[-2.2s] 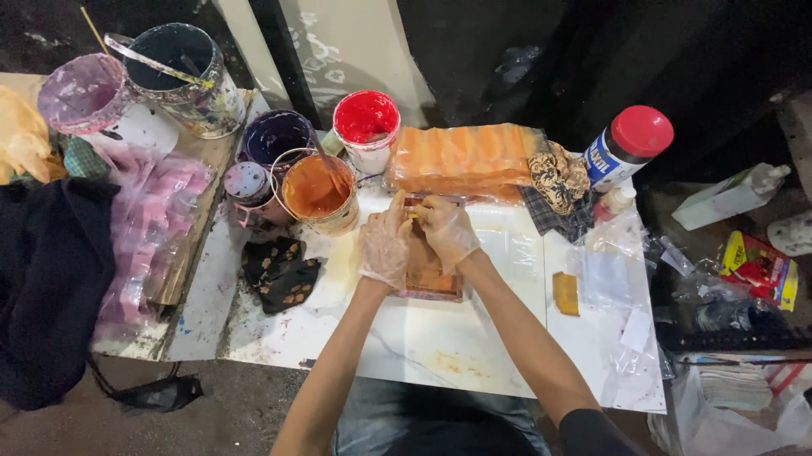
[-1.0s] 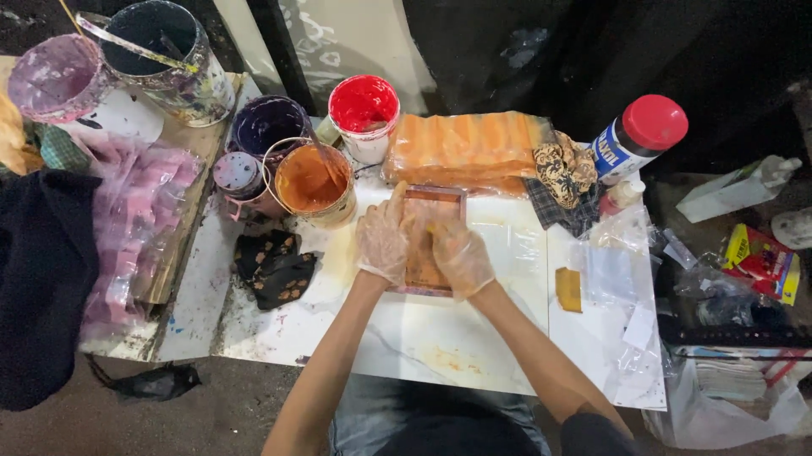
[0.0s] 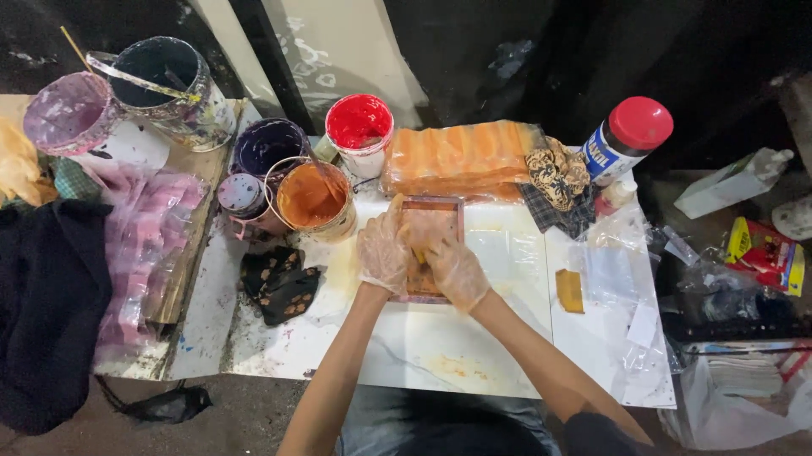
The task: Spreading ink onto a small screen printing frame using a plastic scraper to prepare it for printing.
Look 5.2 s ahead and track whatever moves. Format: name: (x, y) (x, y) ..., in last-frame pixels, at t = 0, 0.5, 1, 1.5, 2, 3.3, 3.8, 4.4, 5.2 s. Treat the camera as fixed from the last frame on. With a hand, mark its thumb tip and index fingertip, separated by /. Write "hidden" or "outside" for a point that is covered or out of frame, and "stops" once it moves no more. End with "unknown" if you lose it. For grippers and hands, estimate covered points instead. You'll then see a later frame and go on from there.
yellow plastic scraper: (421, 255) (435, 220) (421, 275) (412, 229) (437, 267) (441, 217) (420, 258) (421, 223) (421, 278)
right hand: (428, 257)/(423, 262) (442, 226)/(441, 226) (430, 285)/(424, 285) (413, 226)/(410, 230) (435, 264)/(444, 275) (439, 224)/(445, 228) (431, 266)/(430, 271) (424, 225)/(427, 224) (431, 284)/(432, 287)

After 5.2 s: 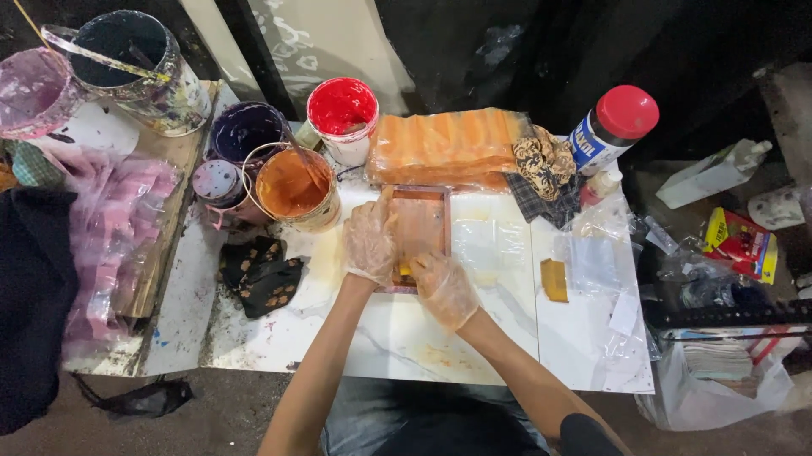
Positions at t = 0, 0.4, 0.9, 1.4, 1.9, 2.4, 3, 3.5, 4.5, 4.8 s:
small wooden screen printing frame: (416, 239) (415, 240) (414, 244) (414, 243) (413, 241) (487, 240) (437, 245) (440, 243) stops
yellow plastic scraper: (407, 269) (406, 267) (418, 200) (422, 196) (422, 196) (422, 196) (422, 196) (422, 196) (450, 200) (456, 200)
left hand: (393, 217)/(389, 190) (391, 216)/(389, 190) (389, 211)/(382, 194) (352, 230)/(346, 217) (369, 239)/(353, 215) (357, 234)/(349, 223) (375, 237)/(362, 235) (376, 238)/(363, 235) (426, 225)/(428, 212) (415, 226)/(420, 208)
right hand: (417, 275)/(418, 278) (414, 267)/(419, 276) (422, 199)/(422, 196) (449, 238)/(456, 234) (440, 251)/(448, 261) (521, 264)/(522, 261) (471, 255)/(475, 263) (475, 256)/(479, 264) (450, 202)/(453, 185) (455, 206)/(455, 200)

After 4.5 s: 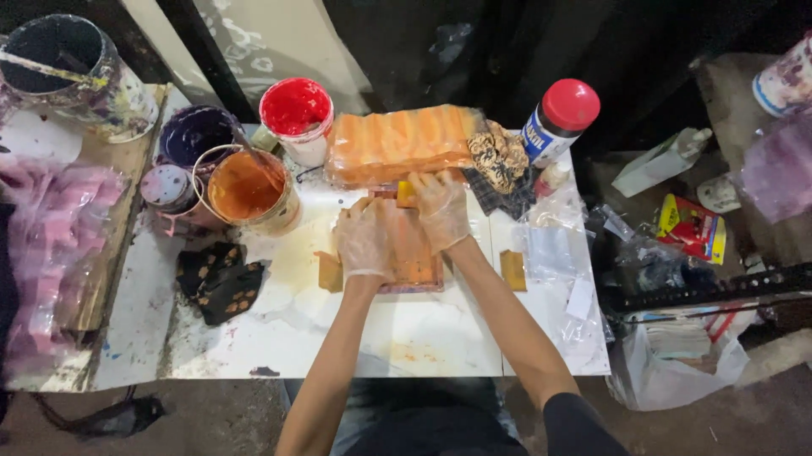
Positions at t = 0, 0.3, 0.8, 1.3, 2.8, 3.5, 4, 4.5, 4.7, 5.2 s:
yellow plastic scraper: (407, 194) (414, 194) (398, 254) (394, 212) (400, 261) (406, 262) (420, 209) (397, 265) (404, 232) (400, 249)
left hand: (385, 220)/(387, 207) (376, 221)/(380, 203) (368, 218)/(367, 181) (374, 213)/(368, 179) (381, 211)/(377, 182) (376, 203)/(380, 181) (382, 211)/(377, 188) stops
right hand: (409, 196)/(411, 179) (415, 200)/(415, 194) (409, 256)/(405, 257) (399, 219)/(395, 215) (411, 261)/(407, 265) (418, 264)/(411, 269) (418, 218)/(419, 215) (406, 272)/(404, 280) (402, 236)/(405, 240) (407, 250)/(408, 255)

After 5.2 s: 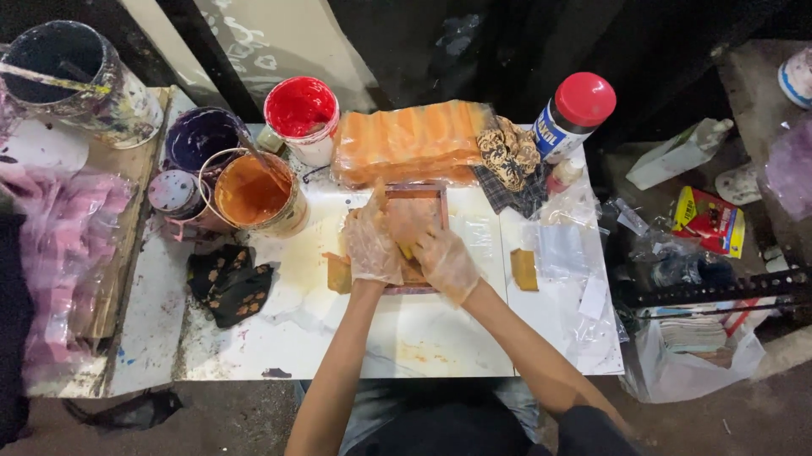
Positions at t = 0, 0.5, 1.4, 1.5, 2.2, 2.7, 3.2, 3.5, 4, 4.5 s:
yellow plastic scraper: (409, 251) (422, 229) (409, 227) (401, 212) (422, 275) (425, 204) (411, 267) (409, 256) (401, 227) (421, 267)
left hand: (390, 211)/(384, 188) (392, 216)/(388, 187) (385, 215)/(383, 187) (382, 215)/(383, 184) (389, 212)/(386, 188) (387, 211)/(384, 186) (382, 211)/(382, 185) (383, 212)/(384, 188) (388, 212)/(386, 186) (374, 213)/(364, 180)
right hand: (416, 252)/(417, 257) (424, 234)/(426, 233) (411, 227)/(412, 229) (403, 213)/(403, 216) (425, 272)/(426, 280) (420, 213)/(420, 213) (416, 266)/(414, 272) (412, 259)/(421, 259) (407, 221)/(399, 225) (425, 272)/(428, 278)

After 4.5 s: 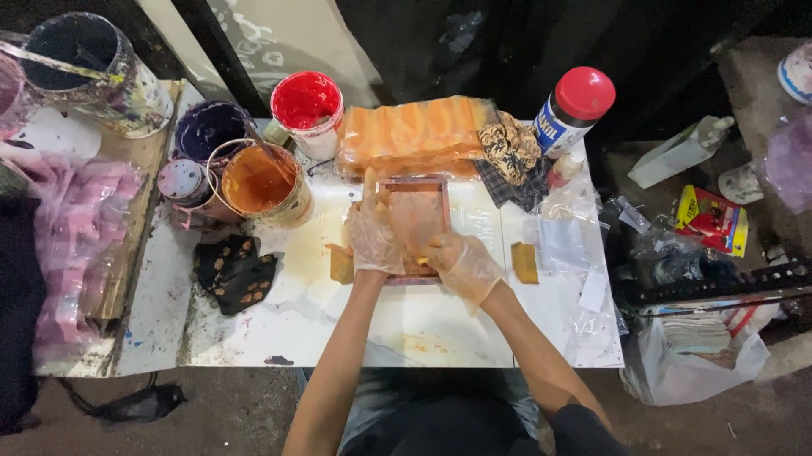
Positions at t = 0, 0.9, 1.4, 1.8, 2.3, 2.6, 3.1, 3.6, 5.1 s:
yellow plastic scraper: (424, 260) (411, 243) (418, 244) (449, 210) (447, 219) (447, 224) (464, 194) (422, 193) (409, 251)
left hand: (378, 202)/(369, 171) (392, 197)/(384, 180) (392, 201)/(385, 183) (389, 204)/(388, 183) (391, 206)/(386, 190) (392, 203)/(388, 190) (392, 204)/(387, 192) (397, 202)/(389, 190) (388, 201)/(388, 176)
right hand: (427, 264)/(431, 271) (415, 245)/(416, 251) (417, 250)/(417, 249) (450, 217)/(452, 215) (450, 224)/(456, 219) (445, 235)/(445, 239) (467, 197)/(469, 205) (426, 199)/(428, 204) (424, 260)/(417, 263)

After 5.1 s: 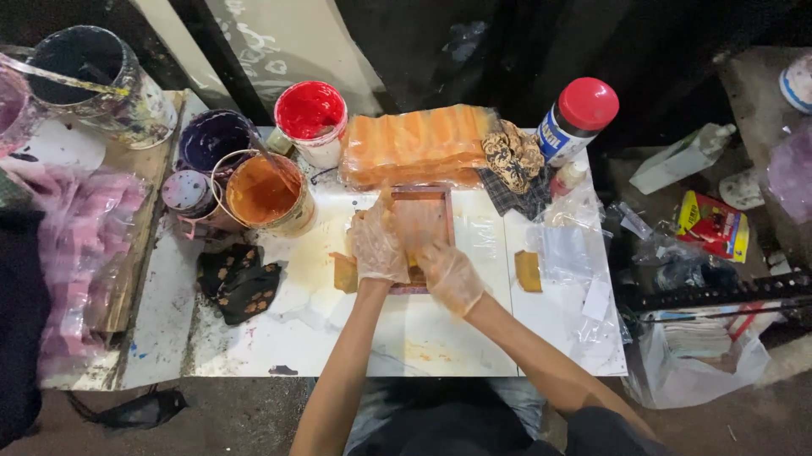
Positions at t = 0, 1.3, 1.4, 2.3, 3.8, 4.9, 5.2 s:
small wooden screen printing frame: (420, 239) (418, 239) (418, 240) (418, 239) (493, 219) (445, 241) (445, 240)
yellow plastic scraper: (414, 257) (420, 198) stops
left hand: (394, 208)/(393, 184) (364, 206)/(370, 193) (354, 214)/(360, 205) (341, 237)/(331, 225) (347, 236)/(344, 239) (332, 236)/(326, 231) (331, 236)/(325, 231)
right hand: (429, 266)/(422, 269) (440, 201)/(437, 192) (448, 212)/(445, 207) (445, 243)/(451, 250) (531, 238)/(526, 235) (473, 242)/(477, 254) (472, 242)/(476, 256)

